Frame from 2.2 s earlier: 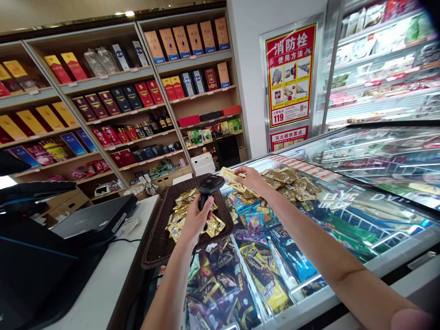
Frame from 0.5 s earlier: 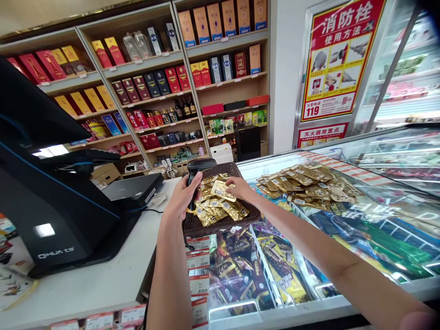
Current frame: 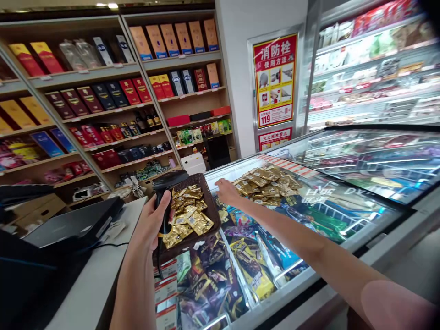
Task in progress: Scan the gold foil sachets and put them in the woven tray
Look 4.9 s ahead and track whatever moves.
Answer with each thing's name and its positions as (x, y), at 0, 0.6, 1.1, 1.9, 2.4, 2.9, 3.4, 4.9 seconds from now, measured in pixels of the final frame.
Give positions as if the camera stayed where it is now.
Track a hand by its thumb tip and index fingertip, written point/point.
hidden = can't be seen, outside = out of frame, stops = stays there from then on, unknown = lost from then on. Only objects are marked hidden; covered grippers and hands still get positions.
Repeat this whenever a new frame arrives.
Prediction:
black handheld barcode scanner: (167, 184) (223, 173) (236, 180) (191, 195) (178, 201) (237, 173) (239, 176) (180, 195)
gold foil sachet: hidden (259, 169) (246, 172) (213, 188) hidden hidden hidden hidden
left hand: (174, 192)/(172, 201) (231, 181)/(226, 189) (243, 184)/(237, 193) (200, 199)/(196, 208) (186, 204)/(182, 215) (244, 178)/(238, 187) (247, 180)/(241, 187) (190, 202)/(185, 213)
right hand: (218, 192)/(215, 187) (262, 173)/(264, 167) (251, 171)/(248, 167) (218, 187)/(216, 183) (233, 182)/(230, 175) (256, 184)/(254, 176) (252, 176)/(249, 169) (223, 183)/(221, 176)

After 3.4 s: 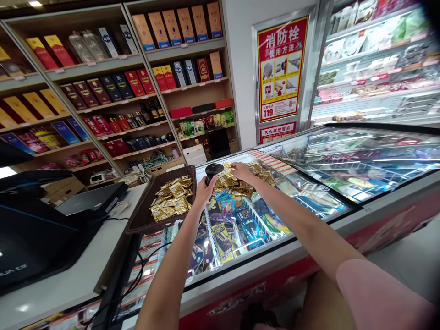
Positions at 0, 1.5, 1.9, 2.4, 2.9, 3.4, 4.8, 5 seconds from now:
black handheld barcode scanner: (212, 172) (162, 186) (192, 176) (202, 180) (207, 184) (190, 190) (187, 196) (192, 200)
gold foil sachet: hidden hidden hidden (232, 174) (225, 181) (211, 180) hidden hidden
gold foil sachet: hidden hidden hidden hidden hidden hidden (233, 174) (224, 186)
left hand: (218, 176)/(215, 181) (168, 191)/(167, 199) (196, 181)/(194, 188) (206, 186)/(204, 192) (211, 190)/(209, 195) (192, 194)/(190, 201) (192, 201)/(187, 208) (195, 206)/(191, 215)
right hand: (232, 171)/(231, 165) (207, 176)/(206, 170) unknown

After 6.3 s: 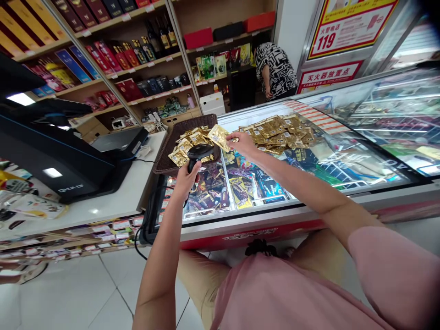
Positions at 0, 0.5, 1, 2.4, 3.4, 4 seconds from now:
black handheld barcode scanner: (198, 154) (158, 151) (211, 144) (220, 160) (164, 153) (209, 134)
left hand: (202, 161)/(198, 168) (164, 156)/(166, 166) (215, 153)/(210, 160) (222, 170)/(217, 176) (169, 159)/(171, 168) (214, 141)/(210, 150)
right hand: (226, 143)/(225, 141) (226, 131)/(227, 126) (266, 131)/(270, 123) (243, 156)/(245, 157) unknown

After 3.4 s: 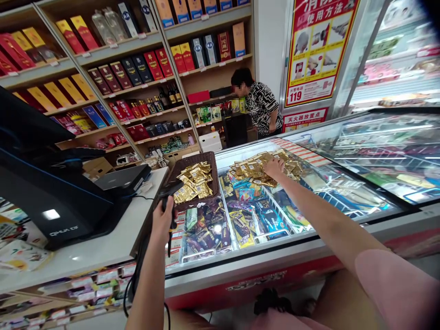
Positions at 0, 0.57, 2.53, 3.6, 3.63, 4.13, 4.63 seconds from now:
black handheld barcode scanner: (169, 191) (210, 172) (184, 185) (226, 179) (226, 180) (184, 191) (166, 198)
gold foil sachet: hidden hidden hidden (239, 171) (239, 171) (214, 174) (202, 174)
left hand: (173, 196)/(174, 205) (214, 179)/(211, 186) (190, 192)/(189, 200) (229, 189)/(225, 194) (229, 189)/(224, 194) (188, 199)/(188, 205) (172, 205)/(172, 212)

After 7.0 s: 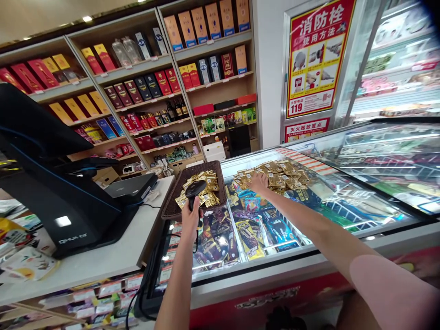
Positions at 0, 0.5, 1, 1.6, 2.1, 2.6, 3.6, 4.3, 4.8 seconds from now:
black handheld barcode scanner: (195, 191) (215, 180) (238, 176) (217, 156) (217, 157) (210, 162) (213, 161) (210, 158) (215, 162)
gold foil sachet: hidden (254, 173) (254, 169) (240, 153) (238, 157) (228, 176) hidden hidden hidden
gold foil sachet: hidden hidden hidden hidden hidden hidden (239, 176) (236, 158) (235, 159)
left hand: (199, 196)/(198, 204) (220, 188)/(217, 194) (241, 184)/(238, 188) (222, 163)/(218, 170) (220, 162)/(218, 170) (213, 165)/(209, 174) (216, 164)/(213, 173) (214, 161)/(210, 171) (218, 163)/(214, 173)
right hand: (248, 183)/(254, 175) (256, 175)/(257, 170) (259, 169)/(259, 166) (245, 153)/(244, 149) (241, 156)/(240, 152) (231, 172)/(228, 170) (243, 177)/(243, 174) (240, 159)/(240, 158) (239, 159)/(238, 159)

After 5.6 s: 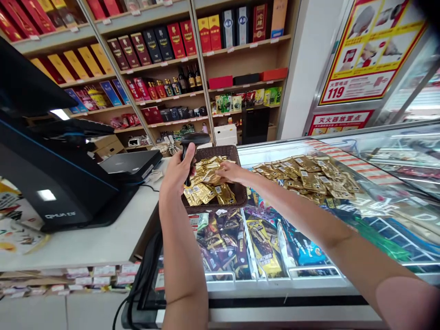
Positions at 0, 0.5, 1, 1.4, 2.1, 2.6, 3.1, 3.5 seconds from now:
black handheld barcode scanner: (193, 142) (227, 148) (261, 155) (264, 184) (264, 209) (211, 198) (211, 203) (235, 201)
gold foil sachet: hidden (265, 170) (272, 173) (281, 194) (284, 211) (239, 179) hidden hidden
left hand: (197, 143)/(195, 158) (230, 151)/(221, 164) (265, 158)/(249, 172) (268, 192)/(251, 203) (268, 224)/(250, 232) (212, 211)/(208, 221) (210, 213)/(206, 225) (235, 212)/(225, 225)
right hand: (217, 172)/(219, 166) (267, 172)/(274, 167) (274, 180)/(276, 176) (285, 200)/(284, 194) (285, 217)/(283, 211) (242, 186)/(243, 179) (271, 175)/(270, 170) (266, 178)/(270, 175)

